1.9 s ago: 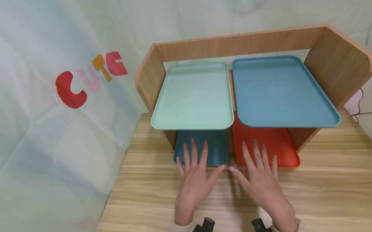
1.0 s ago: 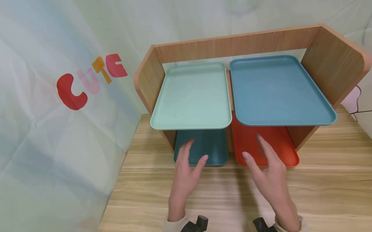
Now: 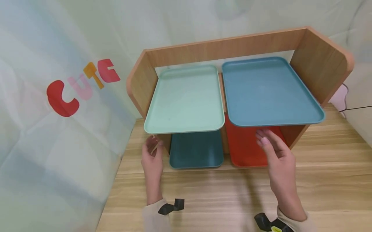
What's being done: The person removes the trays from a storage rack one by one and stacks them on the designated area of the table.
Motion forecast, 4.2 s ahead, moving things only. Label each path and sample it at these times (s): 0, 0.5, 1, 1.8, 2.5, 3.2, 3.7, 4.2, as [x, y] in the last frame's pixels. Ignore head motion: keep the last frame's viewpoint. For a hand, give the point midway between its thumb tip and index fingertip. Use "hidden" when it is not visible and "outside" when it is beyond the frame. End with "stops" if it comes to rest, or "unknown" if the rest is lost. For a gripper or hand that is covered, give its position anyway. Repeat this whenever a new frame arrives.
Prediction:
large blue tray: [267, 90] [267, 90] [267, 90] [267, 91] [267, 91] [269, 95] [272, 98] [274, 102]
right hand: [254, 134] [259, 129] [262, 126] [267, 121] [267, 121] [273, 126] [279, 133] [288, 138]

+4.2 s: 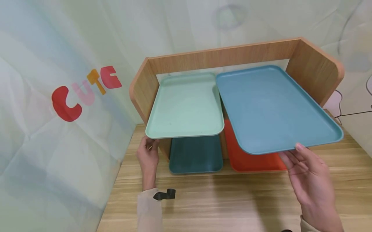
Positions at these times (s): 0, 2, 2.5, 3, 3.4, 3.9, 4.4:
large blue tray: [271, 107] [243, 142] [237, 157] [230, 174] [228, 188] [229, 199] [229, 201]
right hand: [285, 142] [301, 166] unknown

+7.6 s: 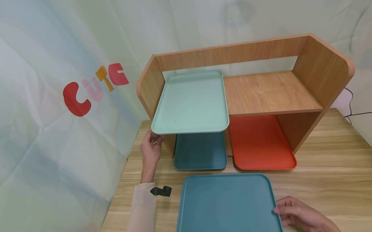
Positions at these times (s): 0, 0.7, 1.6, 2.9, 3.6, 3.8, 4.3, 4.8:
right hand: [265, 210] [270, 213] [265, 213] [259, 165] [241, 147] [235, 142] [219, 131] [216, 124]

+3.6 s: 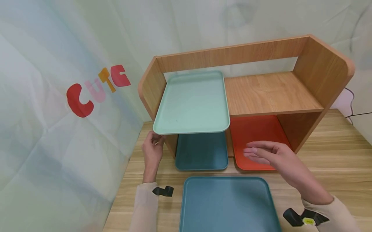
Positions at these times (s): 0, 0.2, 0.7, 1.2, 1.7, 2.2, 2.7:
mint green tray: [194, 102] [194, 102] [194, 102] [193, 102] [194, 102] [199, 107] [205, 123]
right hand: [242, 147] [236, 142] [220, 131] [217, 125] [218, 123] [231, 129] [245, 144]

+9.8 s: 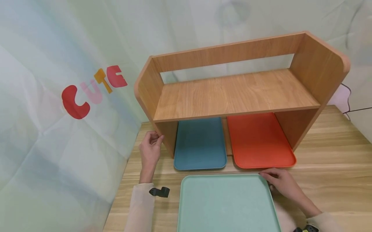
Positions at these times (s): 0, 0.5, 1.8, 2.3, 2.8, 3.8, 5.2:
red tray: [257, 137] [257, 137] [258, 137] [258, 136] [259, 137] [254, 142] [232, 162]
right hand: [251, 172] [258, 172] [264, 164] [264, 161] [265, 164] [267, 166] [263, 175]

